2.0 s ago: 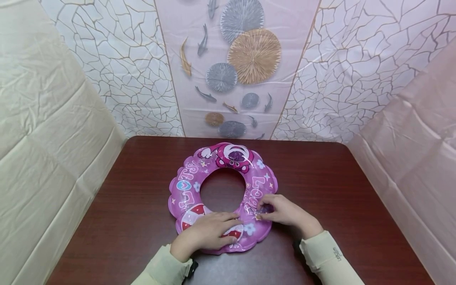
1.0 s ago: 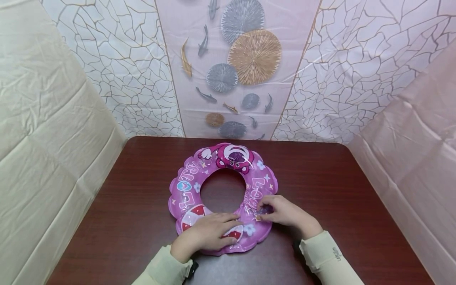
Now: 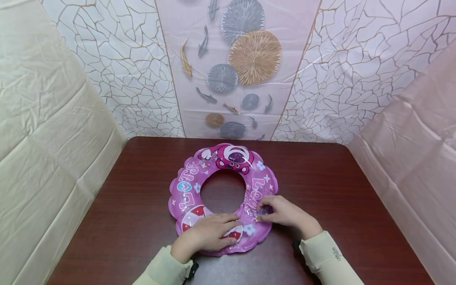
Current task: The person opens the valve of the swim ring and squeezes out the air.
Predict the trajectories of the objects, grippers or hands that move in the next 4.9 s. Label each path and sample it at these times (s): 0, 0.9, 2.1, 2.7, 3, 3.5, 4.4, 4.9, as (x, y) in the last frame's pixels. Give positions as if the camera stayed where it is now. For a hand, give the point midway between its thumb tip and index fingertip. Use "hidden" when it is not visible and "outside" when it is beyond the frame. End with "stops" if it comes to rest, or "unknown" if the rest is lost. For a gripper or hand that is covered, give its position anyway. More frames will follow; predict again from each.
left hand: (244, 230) (243, 229) (242, 229) (223, 202) (201, 203) (218, 210) (224, 212) unknown

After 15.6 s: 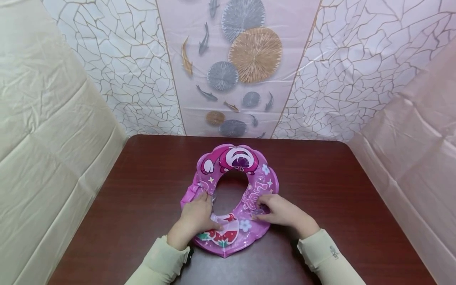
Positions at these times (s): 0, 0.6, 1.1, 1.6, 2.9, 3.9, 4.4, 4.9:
pink inflatable swim ring: (231, 199) (230, 200) (230, 203) (229, 206) stops
left hand: (221, 210) (220, 199) (223, 204) (230, 205) unknown

